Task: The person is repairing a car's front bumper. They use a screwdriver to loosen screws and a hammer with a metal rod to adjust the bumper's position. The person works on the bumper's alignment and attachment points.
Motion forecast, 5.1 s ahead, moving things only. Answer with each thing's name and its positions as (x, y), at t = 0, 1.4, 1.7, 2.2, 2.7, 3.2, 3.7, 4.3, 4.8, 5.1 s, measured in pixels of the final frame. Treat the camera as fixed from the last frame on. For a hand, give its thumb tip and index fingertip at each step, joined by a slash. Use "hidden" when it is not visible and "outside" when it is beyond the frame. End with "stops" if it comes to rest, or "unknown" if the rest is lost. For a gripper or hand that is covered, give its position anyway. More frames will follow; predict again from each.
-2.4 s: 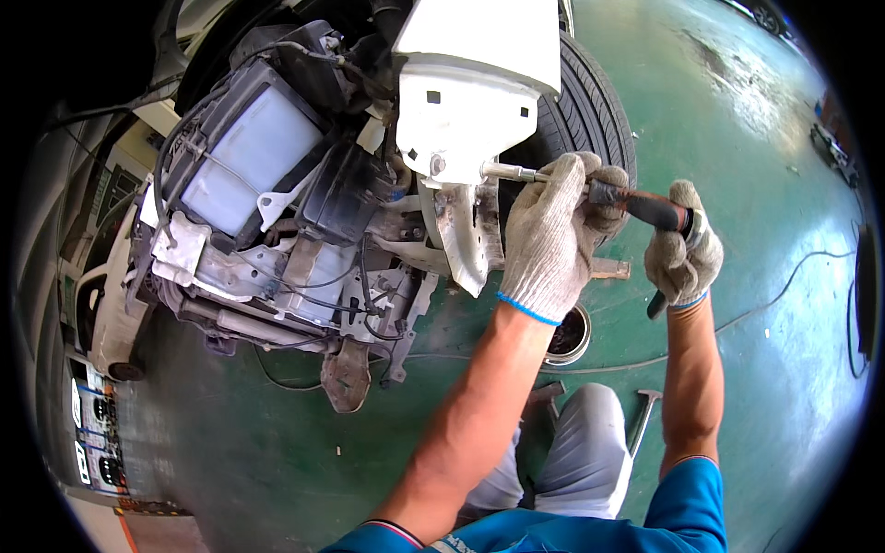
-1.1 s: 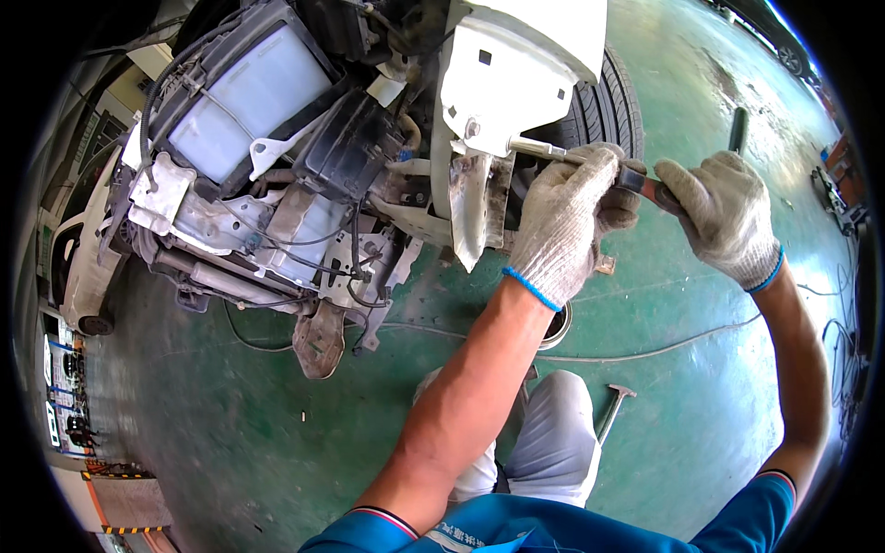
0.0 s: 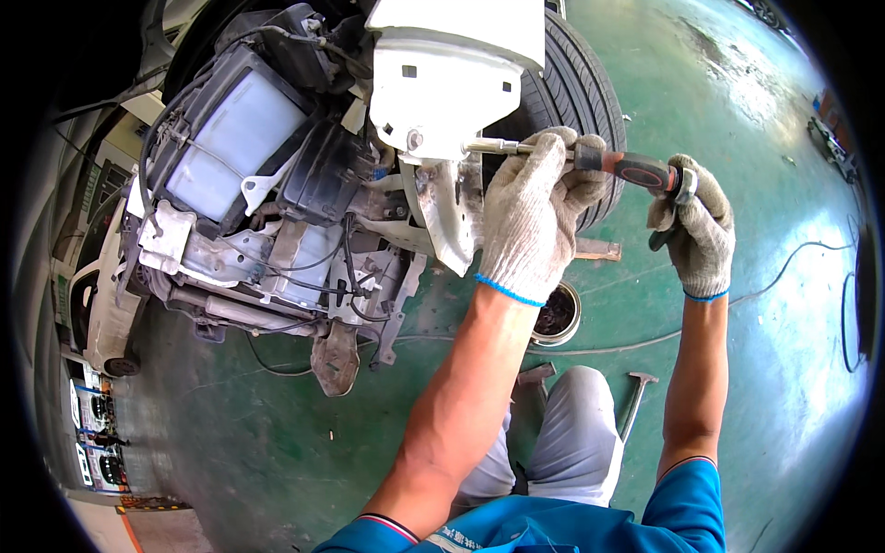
socket screwdriver with red-black grip and ratchet handle: (622, 166) (667, 311) stops
slim-headed metal body hammer: (633, 404) (626, 426) (639, 395) (600, 225) (547, 125) (526, 129) (541, 143) (562, 167) (567, 186) (570, 168)
left hand: (542, 140)/(568, 136) (368, 136)/(367, 75) (442, 62)/(405, 49) (457, 44)/(460, 31) (491, 48)/(496, 27) (471, 51)/(474, 27) (454, 57)/(457, 34) (448, 68)/(408, 72) (444, 64)/(405, 62) (452, 63)/(414, 66)
right hand: (684, 201)/(668, 159) (625, 402)/(635, 398) (632, 382)/(640, 379) (599, 204)/(594, 180) (581, 99)/(569, 86) (556, 112)/(557, 98) (577, 127)/(560, 103) (572, 150)/(570, 133) (568, 161)/(573, 148) (574, 167)/(570, 156)

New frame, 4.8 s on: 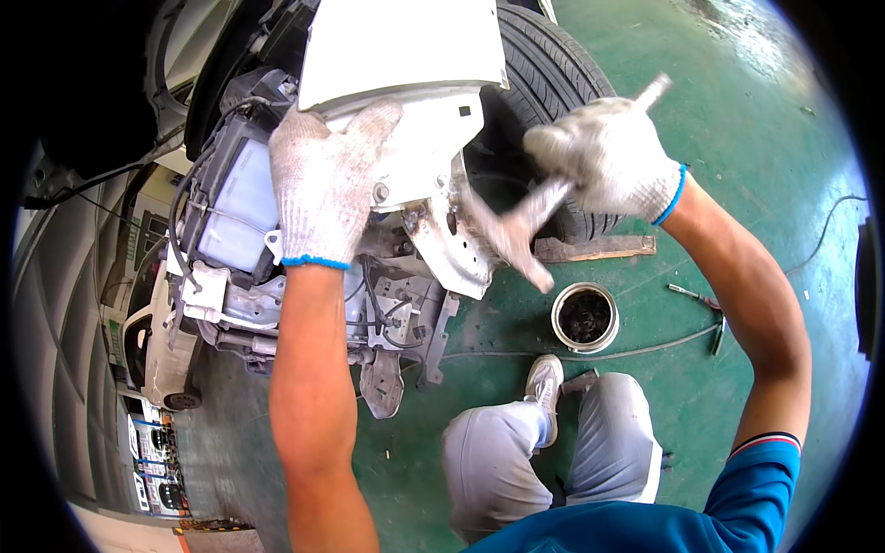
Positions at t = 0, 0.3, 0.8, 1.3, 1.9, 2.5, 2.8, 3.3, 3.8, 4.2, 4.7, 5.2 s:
socket screwdriver with red-black grip and ratchet handle: (708, 301) (708, 301) (708, 301) (704, 291) (690, 313) (600, 176) (604, 172) (605, 172) (586, 170) (593, 164) (595, 165) (586, 171)
slim-headed metal body hammer: (545, 202) (555, 178) (665, 323) (663, 396) stops
left hand: (397, 107)/(368, 110) (404, 105)/(379, 111) (399, 97)/(361, 98) (283, 168)/(298, 113) (389, 104)/(370, 106) (406, 105)/(385, 100) (404, 105)/(386, 99) (409, 101)/(389, 96) (401, 107)/(387, 107) (394, 106)/(371, 101) (394, 104)/(368, 105) (406, 100)/(385, 109)
right hand: (561, 167)/(562, 152) (574, 170)/(567, 159) (664, 339)/(670, 335) (717, 302)/(728, 284) (704, 318)/(708, 307) (643, 194)/(636, 158) (644, 188)/(638, 150) (642, 207)/(643, 164) (627, 168)/(614, 162) (673, 199)/(630, 133) (651, 186)/(643, 127) (625, 176)/(618, 169)

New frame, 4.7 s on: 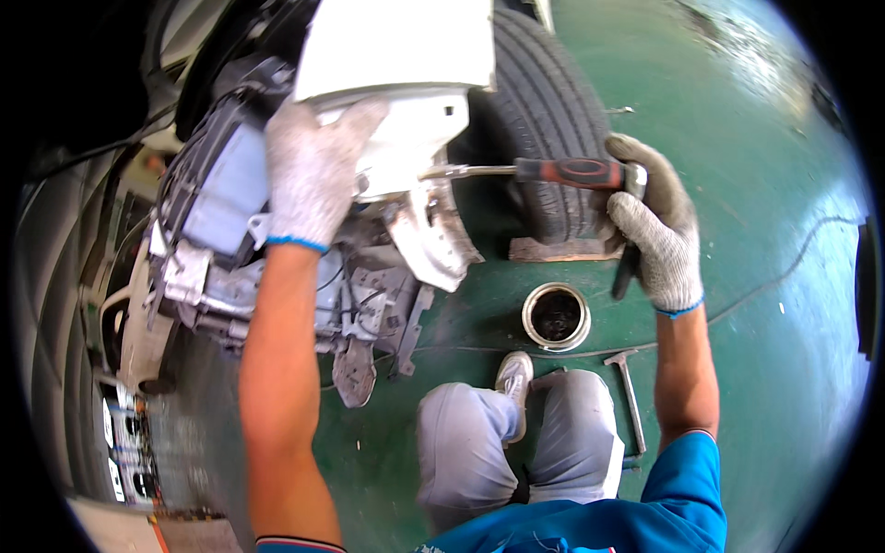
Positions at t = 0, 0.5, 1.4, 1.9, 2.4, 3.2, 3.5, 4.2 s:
socket screwdriver with red-black grip and ratchet handle: (564, 171) (544, 179) (551, 187) (560, 183) (581, 178) (678, 263) (660, 363) (665, 362)
left hand: (380, 104)/(356, 103) (391, 102)/(371, 108) (388, 106)/(367, 106) (390, 100)/(371, 101) (386, 107)/(371, 93) (332, 156)/(334, 84) (382, 186)/(370, 138) (352, 154)/(351, 93)
right hand: (615, 193)/(614, 139) (592, 183)/(587, 177) (597, 198)/(571, 145) (598, 188)/(571, 157) (586, 214)/(565, 181) (678, 288)/(675, 259) (665, 360)/(662, 372) (659, 374)/(661, 376)

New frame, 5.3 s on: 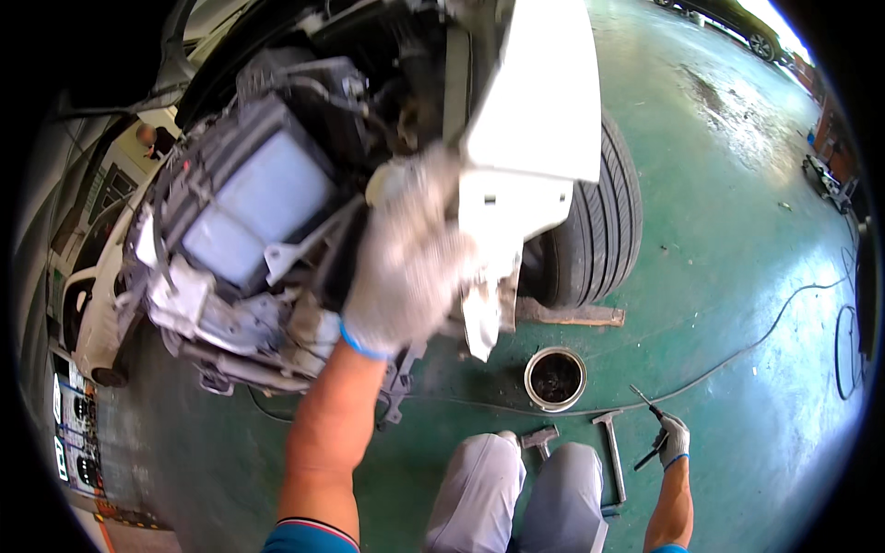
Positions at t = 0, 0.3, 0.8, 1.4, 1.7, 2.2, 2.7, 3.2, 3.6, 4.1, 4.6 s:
socket screwdriver with red-black grip and ratchet handle: (657, 413) (647, 439) (702, 444) (844, 331) (842, 264) (761, 131) (721, 76) (684, 56) (663, 27) (628, 3) (584, 1)
left hand: (483, 228)/(488, 189) (481, 284)/(497, 241) (446, 92)/(457, 106) (503, 96)/(473, 116) (483, 121)/(444, 136) (521, 69)/(483, 122) (505, 59)/(478, 111) (482, 78)/(441, 122) (503, 104)/(451, 151) (504, 16)/(449, 27) (488, 4)/(449, 16)
right hand: (665, 419)/(662, 414) (655, 450)/(654, 440) (705, 453)/(701, 435) (853, 333)/(840, 329) (851, 268)/(839, 268) (774, 129)/(763, 138) (728, 70)/(721, 84) (687, 46)/(683, 66) (663, 18)/(662, 35) outside/(620, 8) outside/(573, 6)

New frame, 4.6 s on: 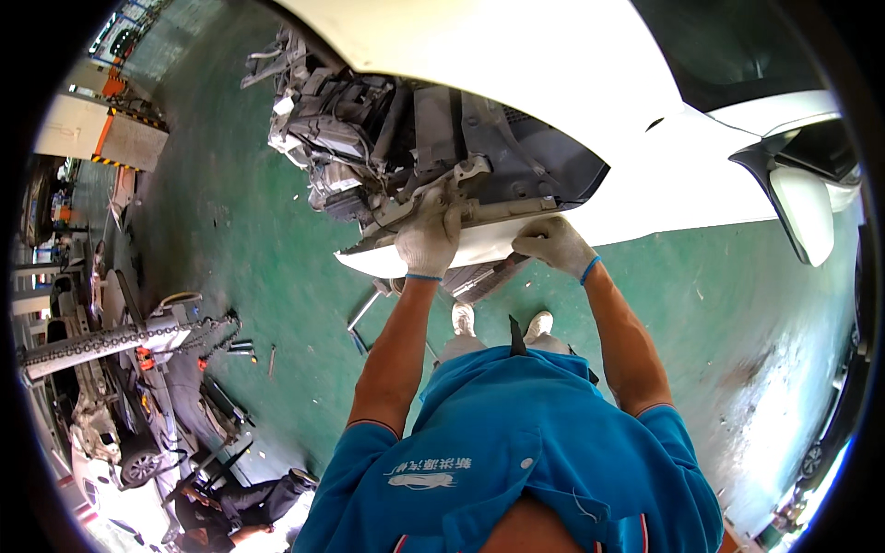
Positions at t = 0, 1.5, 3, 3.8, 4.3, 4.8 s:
socket screwdriver with red-black grip and ratchet handle: (517, 259) (505, 203) (488, 196) (472, 204) (491, 210) (480, 200)
left hand: (454, 206)/(442, 185) (462, 220)/(449, 234) stops
right hand: (517, 244)/(522, 248) (517, 215)/(519, 185) (481, 209)/(502, 180) (489, 215)/(485, 184) (499, 212)/(501, 194) (479, 210)/(498, 213)

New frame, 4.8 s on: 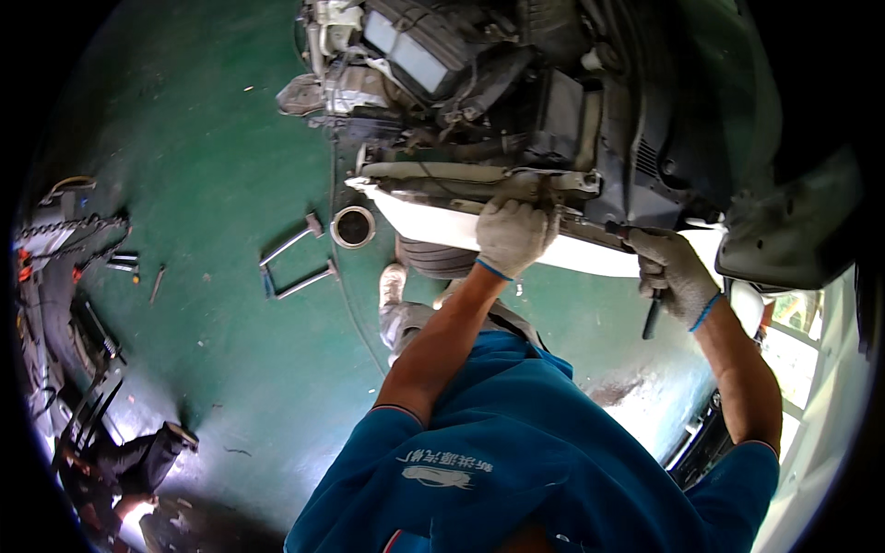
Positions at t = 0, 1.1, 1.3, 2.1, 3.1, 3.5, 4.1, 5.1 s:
left hand: (552, 211)/(532, 225) (550, 210)/(532, 227) (552, 210)/(534, 226) (553, 212)/(534, 227) (550, 206)/(534, 227) (549, 206)/(533, 225) (548, 208)/(531, 225) (624, 231)/(633, 196)
right hand: (622, 242)/(631, 251) (643, 251)/(646, 219) (628, 259)/(633, 237) (643, 257)/(635, 228) (626, 249)/(631, 239) (643, 259)/(635, 233) (628, 249)/(626, 241) (655, 267)/(660, 228)

